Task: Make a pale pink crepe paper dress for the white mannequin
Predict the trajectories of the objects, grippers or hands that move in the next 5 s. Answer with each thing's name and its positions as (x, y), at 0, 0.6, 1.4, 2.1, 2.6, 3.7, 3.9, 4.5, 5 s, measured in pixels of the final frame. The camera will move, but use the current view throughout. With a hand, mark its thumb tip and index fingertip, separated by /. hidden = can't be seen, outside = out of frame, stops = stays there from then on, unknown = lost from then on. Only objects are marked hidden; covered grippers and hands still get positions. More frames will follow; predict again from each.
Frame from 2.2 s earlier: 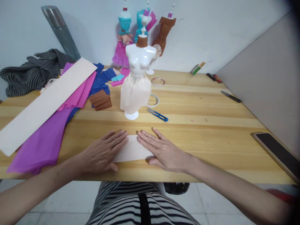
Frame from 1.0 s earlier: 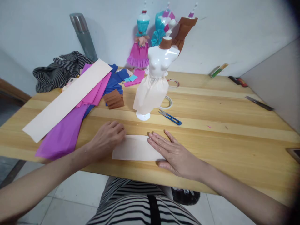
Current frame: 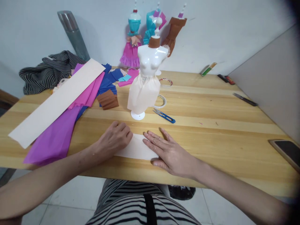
short pale pink crepe paper strip: (135, 147) (135, 150) (135, 149) (134, 152) (137, 150) (136, 150) (137, 149) (137, 150) (143, 152)
left hand: (126, 133)/(125, 138) (128, 134)/(128, 136) (122, 133)/(121, 139) (119, 142)/(130, 140) (125, 153)/(133, 142) (113, 152)/(124, 143) (112, 156)/(123, 142) (116, 165)/(126, 144) (139, 172)/(146, 143)
right hand: (152, 161)/(144, 141) (138, 138)/(140, 139) (137, 140)/(139, 141) (137, 142)/(137, 140) (156, 146)/(143, 141) (162, 155)/(149, 148) (165, 160)/(153, 149) (167, 159)/(156, 150) (167, 154)/(157, 149)

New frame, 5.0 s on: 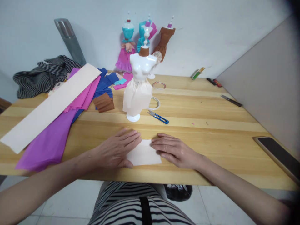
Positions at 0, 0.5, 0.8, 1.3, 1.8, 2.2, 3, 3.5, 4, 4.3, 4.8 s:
short pale pink crepe paper strip: (138, 153) (136, 153) (133, 151) (129, 150) (132, 154) (131, 155) (131, 154) (131, 155) (134, 156) (135, 168) (134, 175)
left hand: (134, 172)/(141, 144) (125, 169)/(130, 151) (117, 152)/(121, 146) (118, 142)/(119, 145) (117, 147)/(119, 148) (116, 148)/(122, 143) (104, 146)/(117, 141) (123, 172)/(126, 142) (118, 174)/(124, 144) (105, 178)/(124, 162) (104, 177)/(122, 171)
right hand: (161, 154)/(152, 149) (162, 153)/(152, 149) (153, 149)/(147, 144) (134, 145)/(136, 142) (136, 149)/(130, 141) (142, 154)/(134, 149) (158, 161)/(147, 152) (159, 160)/(147, 152) (162, 180)/(147, 162) (167, 185)/(150, 176) (167, 185)/(161, 183)

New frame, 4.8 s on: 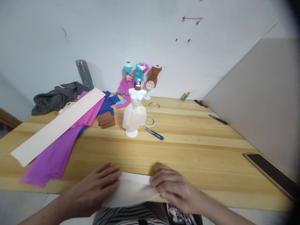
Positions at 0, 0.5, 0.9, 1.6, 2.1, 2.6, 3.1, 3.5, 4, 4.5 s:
short pale pink crepe paper strip: (133, 189) (135, 159) (135, 126) (133, 99) (137, 105) (136, 105) (136, 103) (135, 99) (134, 99) (134, 102)
left hand: (103, 193)/(121, 186) (112, 169)/(115, 171) (115, 131)/(113, 138) (112, 102)/(118, 104) (116, 103)/(115, 109) (115, 103)/(117, 107) (113, 102)/(115, 105) (116, 95)/(113, 106) (114, 97)/(113, 105) (114, 93)/(119, 91)
right hand: (162, 196)/(157, 196) (156, 146)/(157, 150) (159, 123)/(154, 121) (157, 95)/(152, 94) (156, 104)/(156, 107) (158, 106)/(158, 107) (158, 100)/(157, 103) (159, 94)/(159, 104) (155, 96)/(156, 102) (159, 99)/(156, 95)

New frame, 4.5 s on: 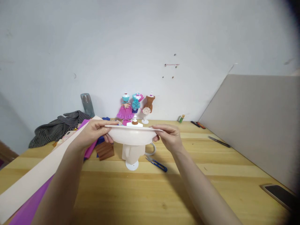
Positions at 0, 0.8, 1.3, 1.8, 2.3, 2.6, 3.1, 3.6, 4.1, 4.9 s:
short pale pink crepe paper strip: (133, 135) (134, 133) (133, 129) (133, 132) (132, 132) (133, 135) (134, 134) (133, 132) (133, 130) (133, 138)
left hand: (114, 129)/(119, 125) (115, 138)/(118, 129) (118, 131)/(118, 129) (117, 132)/(117, 132) (110, 131)/(113, 131) (111, 134)/(114, 135) (116, 134)/(117, 134) (108, 133)/(115, 131) (110, 133)/(118, 132) (116, 140)/(119, 134)
right hand: (155, 131)/(152, 128) (156, 130)/(152, 124) (151, 129)/(150, 120) (149, 131)/(149, 116) (149, 144)/(153, 144) (154, 141)/(157, 142) (151, 139)/(152, 142) (151, 136)/(152, 139) (153, 135)/(154, 136) (150, 142)/(151, 139)

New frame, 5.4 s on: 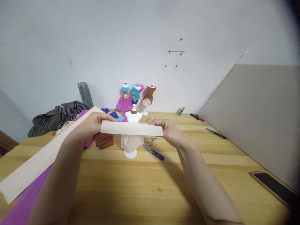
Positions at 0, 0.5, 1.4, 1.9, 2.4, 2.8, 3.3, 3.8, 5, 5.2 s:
left hand: (116, 128)/(118, 125) (115, 128)/(117, 124) (109, 131)/(116, 128) (110, 130)/(113, 131) (119, 132)/(115, 131) (120, 131)/(116, 130) (120, 131)/(117, 130) (121, 130)/(117, 129) (114, 126)/(117, 117) (114, 127)/(118, 119)
right hand: (151, 135)/(151, 135) (152, 137)/(151, 139) (152, 135)/(154, 136) (148, 130)/(152, 133) (149, 130)/(152, 130) (149, 128)/(150, 130) (147, 131)/(146, 130) (151, 132)/(146, 125) (153, 126)/(150, 118) (151, 127)/(152, 123)

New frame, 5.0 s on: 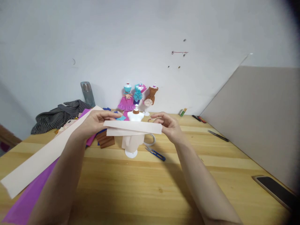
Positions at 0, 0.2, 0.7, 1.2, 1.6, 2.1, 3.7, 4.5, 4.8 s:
short pale pink crepe paper strip: (133, 128) (133, 129) (135, 128) (134, 126) (134, 125) (135, 125) (136, 161) (136, 194) (136, 194)
left hand: (117, 125)/(119, 117) (116, 126)/(120, 118) (119, 124)/(120, 120) (117, 122)/(117, 117) (115, 120)/(119, 117) (115, 122)/(120, 117) (100, 161)/(110, 165) (104, 191)/(113, 193) (104, 193)/(114, 195)
right hand: (155, 126)/(152, 118) (154, 127)/(154, 123) (157, 123)/(158, 122) (157, 124)/(156, 123) (158, 123)/(151, 115) (159, 122)/(153, 118) (167, 160)/(152, 160) (162, 197)/(148, 186) (158, 188)/(151, 183)

